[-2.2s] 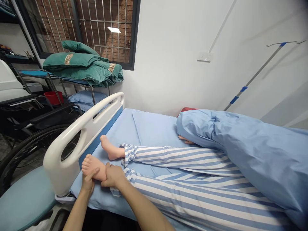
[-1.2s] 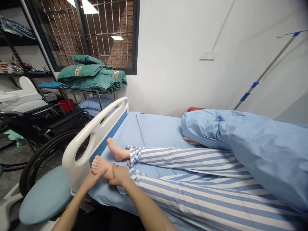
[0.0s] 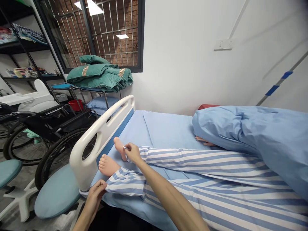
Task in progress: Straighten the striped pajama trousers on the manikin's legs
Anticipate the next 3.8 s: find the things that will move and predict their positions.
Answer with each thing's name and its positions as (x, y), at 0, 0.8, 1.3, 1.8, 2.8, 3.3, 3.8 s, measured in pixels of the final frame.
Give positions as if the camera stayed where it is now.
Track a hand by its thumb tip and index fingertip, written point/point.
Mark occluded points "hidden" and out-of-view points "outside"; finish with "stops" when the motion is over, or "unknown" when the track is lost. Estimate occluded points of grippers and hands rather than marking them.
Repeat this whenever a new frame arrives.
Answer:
left hand: (107, 183)/(105, 189) (138, 148)/(137, 156) (140, 145)/(138, 147) unknown
right hand: (126, 149)/(124, 148) (140, 141)/(142, 148) (143, 142)/(144, 148) (138, 140)/(139, 146) (141, 138)/(139, 143) (148, 137)/(146, 143) (153, 138)/(154, 145)

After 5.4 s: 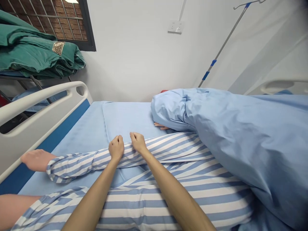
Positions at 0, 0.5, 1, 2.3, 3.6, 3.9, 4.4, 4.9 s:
left hand: (120, 136)/(122, 144) (133, 134)/(135, 140) (148, 128)/(151, 134) (167, 129)/(168, 134) (83, 145)/(82, 153) (80, 145)/(83, 152) (81, 142)/(82, 150) (86, 144)/(91, 152)
right hand: (129, 132)/(132, 141) (137, 130)/(138, 138) (152, 127)/(152, 133) (173, 124)/(167, 128) (150, 128)/(151, 133) (77, 142)/(82, 150) (83, 142)/(83, 151) (85, 142)/(88, 151)

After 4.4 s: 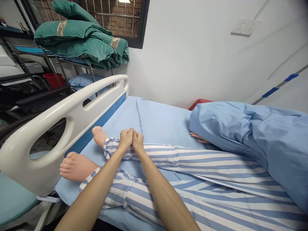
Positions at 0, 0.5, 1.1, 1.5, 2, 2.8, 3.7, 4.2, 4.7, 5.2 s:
left hand: (131, 129)/(131, 137) (134, 133)/(135, 141) (143, 132)/(144, 140) (144, 135)/(143, 144) (153, 131)/(153, 140) (160, 133)/(157, 143) (167, 136)/(167, 144) (171, 135)/(171, 144) (178, 135)/(178, 143) (182, 139)/(182, 147)
right hand: (133, 130)/(130, 138) (136, 131)/(136, 139) (146, 131)/(144, 139) (151, 132)/(151, 141) (159, 132)/(158, 141) (168, 134)/(167, 142) (171, 136)/(169, 143) (175, 133)/(173, 142) (185, 135)/(184, 143) (193, 136)/(193, 145)

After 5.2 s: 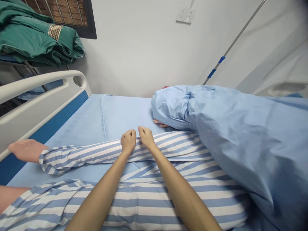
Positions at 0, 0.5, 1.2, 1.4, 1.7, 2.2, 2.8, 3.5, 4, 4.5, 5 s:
left hand: (133, 130)/(135, 138) (142, 128)/(144, 134) (150, 124)/(151, 131) (151, 127)/(153, 134) (146, 128)/(146, 135) (78, 138)/(77, 147) (76, 140)/(81, 146) (72, 139)/(80, 143) (77, 138)/(83, 144) (79, 138)/(86, 141) (86, 132)/(91, 140)
right hand: (138, 126)/(141, 135) (145, 124)/(145, 132) (153, 123)/(152, 130) (158, 121)/(156, 128) (165, 124)/(160, 128) (163, 125)/(159, 127) (93, 129)/(98, 137) (72, 138)/(73, 147) (78, 135)/(80, 144) (78, 134)/(79, 143) (89, 133)/(89, 141)

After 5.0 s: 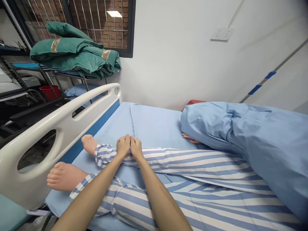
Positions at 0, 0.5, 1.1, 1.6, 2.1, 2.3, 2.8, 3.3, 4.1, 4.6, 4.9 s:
left hand: (128, 135)/(130, 143) (130, 137)/(133, 143) (134, 134)/(136, 142) (138, 137)/(140, 146) (142, 135)/(143, 142) (145, 137)/(146, 146) (149, 136)/(150, 142) (154, 138)/(155, 145) (165, 139)/(166, 146) (171, 136)/(173, 142) (176, 140)/(177, 146)
right hand: (131, 136)/(130, 144) (133, 134)/(133, 142) (141, 136)/(139, 144) (142, 134)/(142, 142) (149, 135)/(148, 143) (149, 134)/(148, 142) (154, 137)/(153, 144) (160, 135)/(160, 143) (170, 134)/(171, 142) (180, 136)/(178, 145) (182, 135)/(181, 143)

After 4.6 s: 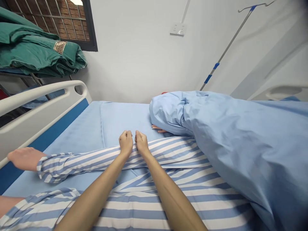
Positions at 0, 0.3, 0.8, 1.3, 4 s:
left hand: (130, 132)/(132, 138) (136, 135)/(137, 141) (139, 136)/(140, 142) (146, 134)/(147, 141) outside
right hand: (137, 131)/(137, 140) (140, 129)/(140, 137) (144, 132)/(145, 140) (150, 129)/(150, 137) unknown

